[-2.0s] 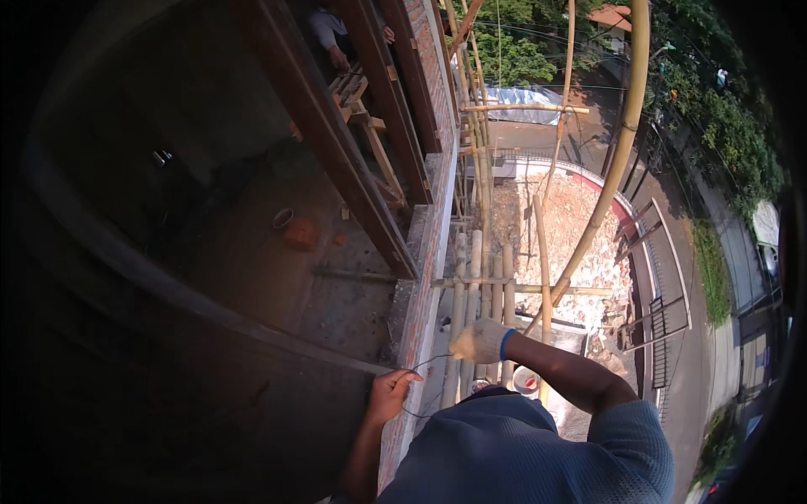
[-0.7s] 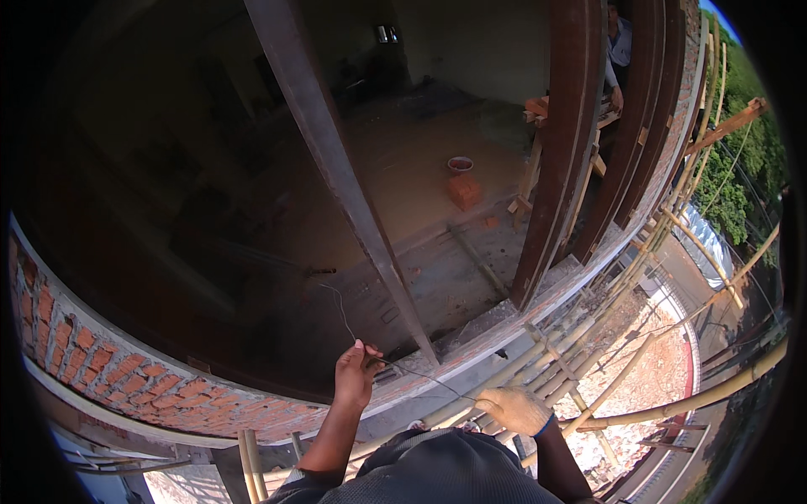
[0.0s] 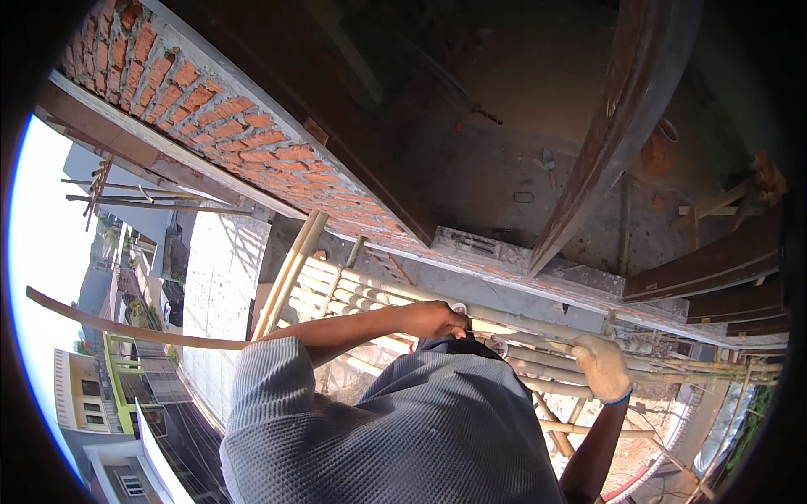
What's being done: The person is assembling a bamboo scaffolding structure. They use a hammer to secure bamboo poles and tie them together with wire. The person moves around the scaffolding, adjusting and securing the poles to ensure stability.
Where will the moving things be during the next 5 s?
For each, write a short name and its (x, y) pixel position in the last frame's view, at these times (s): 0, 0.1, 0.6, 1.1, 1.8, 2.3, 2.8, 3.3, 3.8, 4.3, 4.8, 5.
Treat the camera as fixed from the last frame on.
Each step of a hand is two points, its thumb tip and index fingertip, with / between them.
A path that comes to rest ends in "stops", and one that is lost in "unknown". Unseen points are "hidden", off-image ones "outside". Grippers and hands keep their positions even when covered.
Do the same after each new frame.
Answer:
thin black tie wire: (523, 343) (509, 339) (485, 306) (460, 338) (479, 444) (470, 446) outside outside outside (344, 402) outside outside
metal pincers: (477, 242) (477, 242) (477, 242) (477, 242) (477, 242) (436, 246) (388, 251) (373, 289) (354, 337) (333, 394) (325, 370) (325, 360)
left hand: (464, 339)/(461, 335) (466, 327)/(465, 327) (442, 316)/(438, 316) (414, 394)/(413, 395) (484, 461)/(491, 466) (481, 451)/(485, 448) outside outside outside (350, 395)/(357, 399) outside outside
right hand: (561, 349)/(558, 351) (549, 367)/(550, 366) (542, 294)/(535, 297) (498, 295)/(505, 298) (483, 248)/(484, 232) (492, 235)/(502, 230) (421, 291)/(429, 286) (380, 307)/(386, 303) (363, 289)/(367, 288) (341, 385)/(340, 380) (333, 360)/(334, 356) (334, 350)/(335, 345)

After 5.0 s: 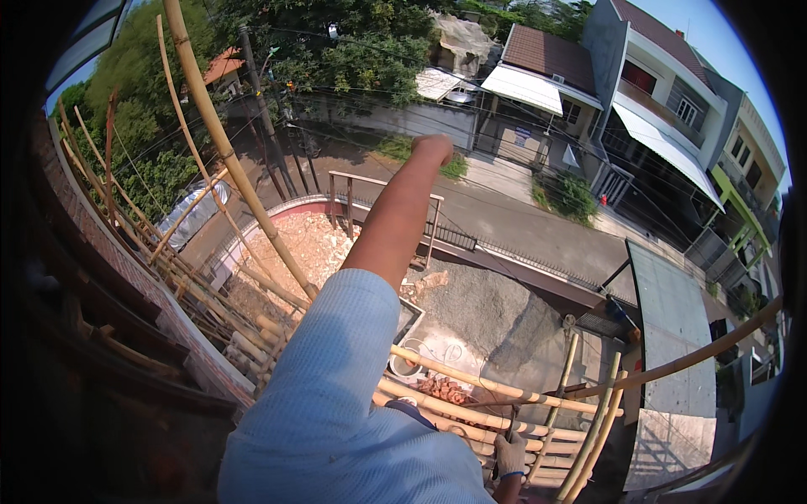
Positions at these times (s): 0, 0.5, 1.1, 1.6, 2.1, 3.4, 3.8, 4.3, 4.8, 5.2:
thin black tie wire: (451, 161) (411, 394) (370, 421) hidden hidden hidden hidden hidden (505, 413) hidden
metal pincers: (512, 423) (512, 444) (526, 437) (520, 438) (519, 455) (501, 449) (569, 453) outside (565, 499) (565, 490)
left hand: (435, 157)/(439, 134) (414, 407)/(385, 395) (364, 432)/(364, 433) (357, 447)/(355, 442) (349, 437)/(349, 432) (460, 440)/(447, 434) (526, 450)/(519, 451) (518, 434)/(510, 438) (501, 419)/(500, 423) (494, 423)/(493, 427)
right hand: (500, 437)/(499, 441) (498, 457)/(497, 460) (515, 443)/(513, 448) (509, 441)/(509, 445) (513, 453)/(509, 457) (489, 462)/(489, 463) (562, 462)/(559, 460) outside (561, 496)/outside (561, 486)/(555, 497)

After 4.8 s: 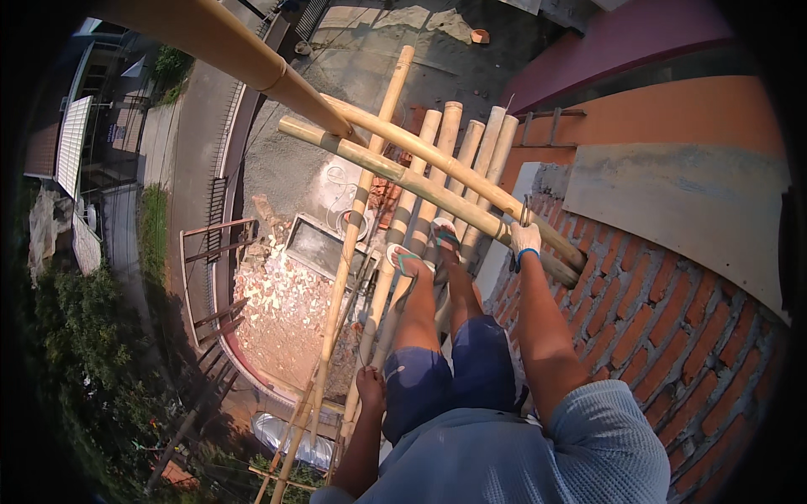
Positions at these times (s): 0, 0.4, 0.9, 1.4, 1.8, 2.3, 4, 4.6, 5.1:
thin black tie wire: (362, 359) hidden hidden hidden hidden hidden (429, 150) (356, 124) (372, 118)
metal pincers: (525, 217) (510, 207) (502, 219) stops
left hand: (368, 366)/(373, 369) (373, 375)/(378, 378) (370, 367)/(372, 368) (372, 353)/(367, 350) (384, 347)/(389, 349) (385, 315)/(374, 313) outside unknown
right hand: (515, 226)/(525, 230) (499, 214)/(515, 222) (457, 238)/(456, 227) (410, 324)/(417, 317) (477, 281)/(489, 267) (503, 266)/(504, 253) (452, 175)/(450, 174) (362, 118)/(356, 116) (383, 125)/(383, 127)

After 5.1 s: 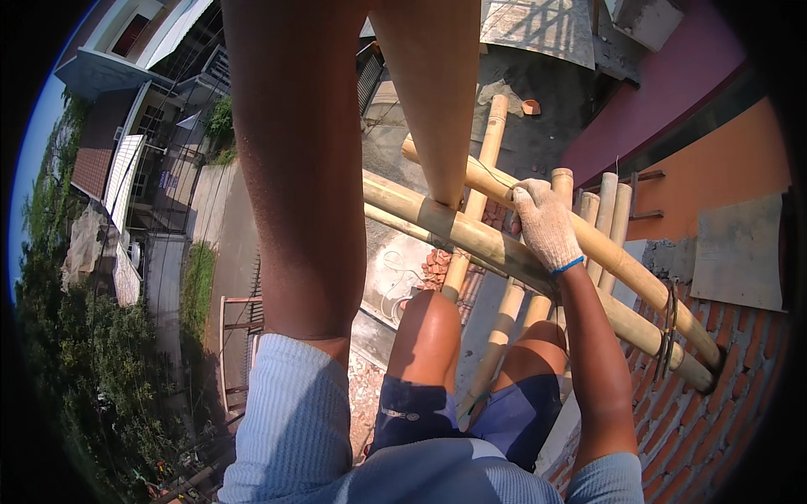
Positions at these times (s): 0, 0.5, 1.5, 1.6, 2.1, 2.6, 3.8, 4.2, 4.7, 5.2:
thin black tie wire: (497, 179) (526, 217) (441, 231) (441, 229) (435, 223) (429, 216) (428, 204) (431, 201) stops
right hand: (519, 190)/(513, 194) (505, 163)/(492, 162) (446, 260)/(441, 251) (441, 262)/(436, 252) (429, 246)/(428, 245) (417, 241)/(406, 246) (446, 219)/(444, 229) (449, 225)/(450, 234) (456, 231)/(452, 238) (441, 244)/(436, 251)

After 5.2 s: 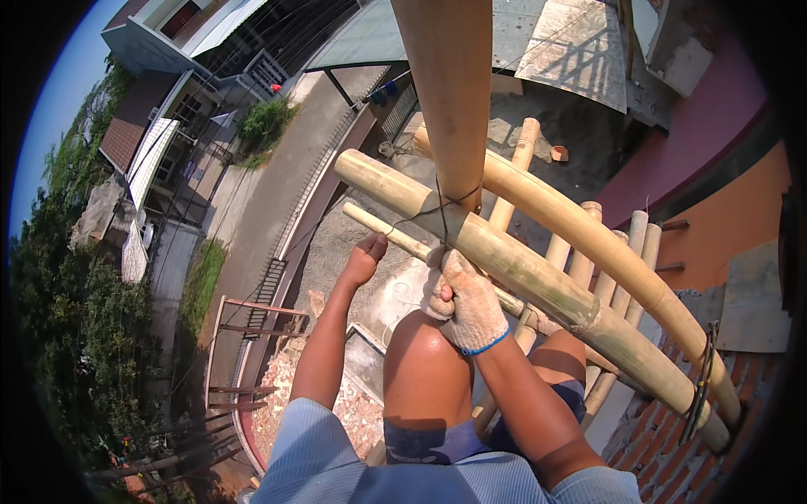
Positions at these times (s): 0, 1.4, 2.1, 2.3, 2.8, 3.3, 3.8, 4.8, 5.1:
thin black tie wire: (441, 207) (433, 242) (442, 230) (443, 231) (446, 201) (431, 211) (406, 233) (410, 227) (409, 226)
left hand: (382, 237)/(379, 255) (380, 360)/(374, 361) (400, 289)/(400, 288) (397, 283)/(398, 280) (352, 228)/(353, 219) (439, 205)/(445, 190) (418, 210)/(424, 198) (421, 242)/(424, 249) (422, 245)/(420, 252)
right hand: (446, 258)/(440, 266) (418, 261)/(413, 262) (427, 260)/(427, 262) (436, 257)/(443, 258) (446, 278)/(456, 283) (442, 279)/(443, 256) (434, 287)/(430, 258) (436, 291)/(436, 269) (438, 281)/(440, 262)

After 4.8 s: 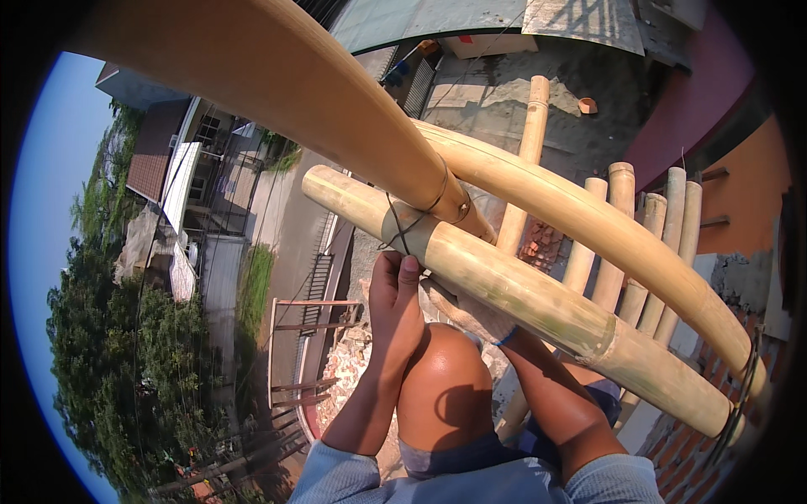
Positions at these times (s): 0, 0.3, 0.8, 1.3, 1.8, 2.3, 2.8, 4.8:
left hand: (409, 254)/(416, 259) (405, 260)/(409, 265) (380, 263)/(378, 260) (401, 264)/(397, 269) (400, 260)/(403, 287) (412, 260)/(429, 277) (431, 251)/(439, 264) (412, 279)/(421, 304)
right hand: (445, 295)/(443, 270) (444, 286)/(445, 264) (457, 271)/(460, 254) (466, 245)/(471, 234) (463, 152)/(467, 148) (456, 266)/(456, 248) (434, 318)/(433, 302) (479, 204)/(468, 211)

